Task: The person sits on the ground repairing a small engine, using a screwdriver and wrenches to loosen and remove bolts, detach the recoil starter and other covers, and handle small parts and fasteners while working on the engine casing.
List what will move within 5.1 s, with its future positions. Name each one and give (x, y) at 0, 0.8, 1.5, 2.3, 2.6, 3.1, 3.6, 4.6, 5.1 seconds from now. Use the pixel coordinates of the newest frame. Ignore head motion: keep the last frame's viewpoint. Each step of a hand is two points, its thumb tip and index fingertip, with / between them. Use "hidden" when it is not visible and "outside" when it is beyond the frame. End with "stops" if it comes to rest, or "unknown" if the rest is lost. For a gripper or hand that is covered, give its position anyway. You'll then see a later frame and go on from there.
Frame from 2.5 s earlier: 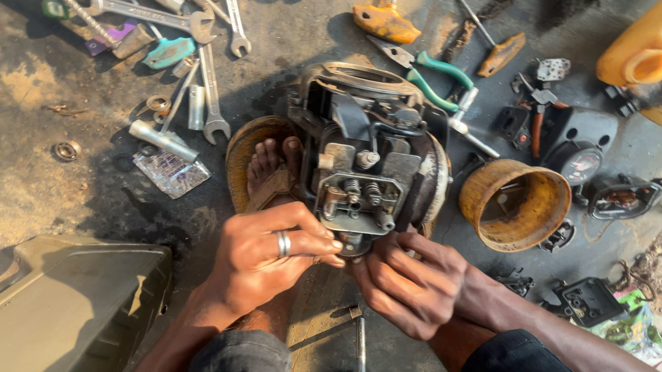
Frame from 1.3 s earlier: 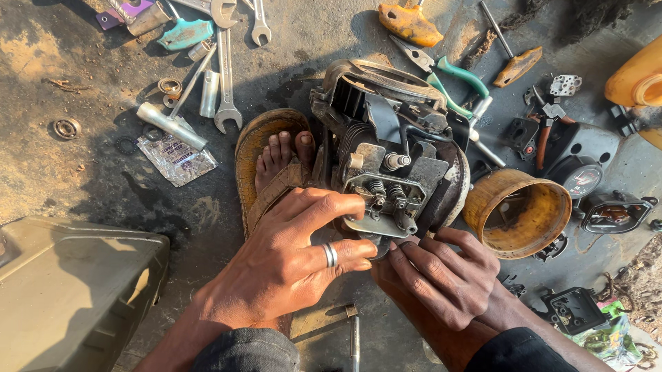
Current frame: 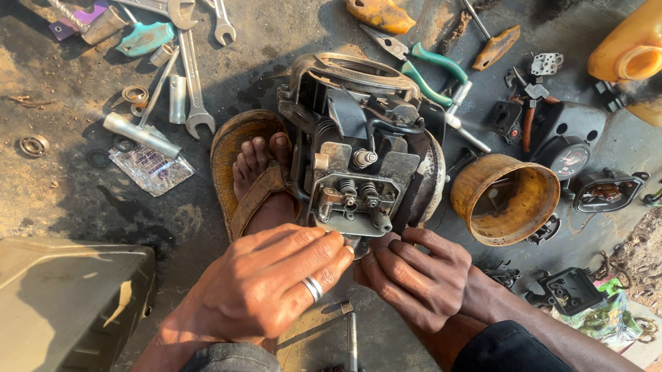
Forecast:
left hand: (324, 285)/(345, 251) (316, 282)/(334, 248) (343, 251)/(309, 225) (320, 240)/(327, 230) (318, 244)/(328, 235) (321, 265)/(330, 237) (322, 234)/(312, 226) (328, 242)/(322, 233) (320, 247)/(323, 218)
right hand: (358, 264)/(366, 259) (361, 260)/(365, 252) (381, 249)/(371, 247) (380, 270)/(365, 251) (356, 260)/(354, 260) (355, 250)/(355, 261) (356, 255)/(354, 261) (359, 265)/(354, 249) (366, 264)/(347, 249)

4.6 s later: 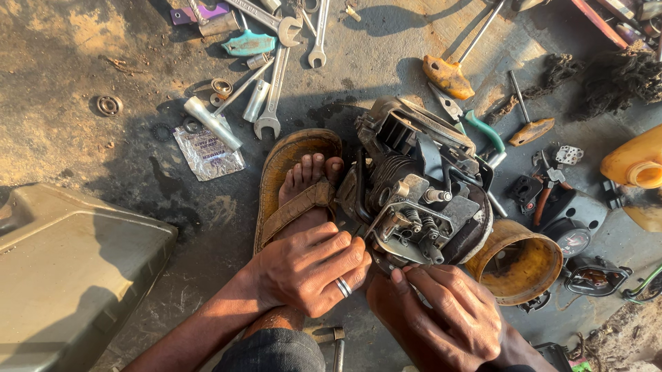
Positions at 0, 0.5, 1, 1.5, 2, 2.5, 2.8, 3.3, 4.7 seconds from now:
small engine block: (420, 186) (421, 186) (419, 184) (446, 154) (495, 136) (500, 136) (463, 164) (457, 166) (465, 168)
small toothed cam gear: hidden hidden hidden hidden hidden (499, 190) (458, 235) (463, 240) (463, 248)
left hand: (364, 266)/(362, 256) (358, 269)/(369, 243) (362, 262)/(365, 248) (400, 233)/(410, 201) (463, 200)/(523, 165) (481, 206)/(519, 176) (425, 245)/(464, 224) (404, 253)/(457, 236) (423, 246)/(460, 233)
right hand: (391, 294)/(396, 278) (398, 294)/(391, 276) (383, 271)/(394, 268) (413, 233)/(448, 205) (471, 198)/(521, 163) (492, 202)/(536, 194) (451, 239)/(477, 237) (445, 251)/(469, 249) (432, 257)/(467, 256)

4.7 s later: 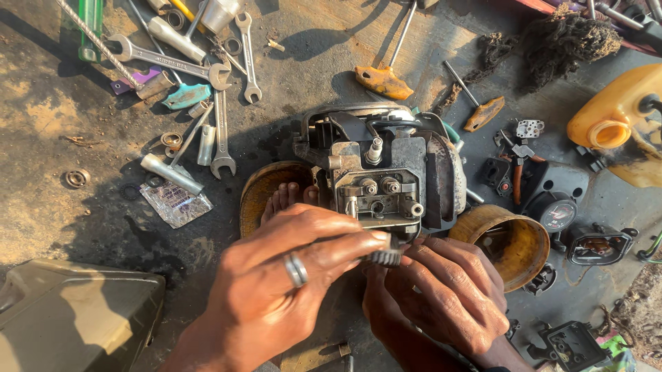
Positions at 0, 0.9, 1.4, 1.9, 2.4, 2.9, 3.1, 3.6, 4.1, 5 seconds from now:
small toothed cam gear: (382, 255) (287, 270) (302, 237) (298, 238) (333, 225) hidden hidden hidden (388, 240) (396, 249)
left hand: (349, 260)/(370, 243) (283, 279)/(279, 243) (348, 253)/(316, 243) (353, 241)/(323, 226) (323, 245)/(343, 198) (346, 290)/(389, 246) (358, 300)/(387, 255) (366, 290)/(377, 260) (358, 281)/(387, 247) (368, 273)/(386, 244)
right hand: (380, 264)/(401, 259) (381, 272)/(372, 276) (371, 273)/(362, 277) (396, 268)/(398, 265) (398, 265)/(397, 258) (410, 297)/(403, 267) (408, 306)/(399, 267) (393, 281)/(392, 269) (390, 267)/(404, 250) (389, 259)/(432, 256)

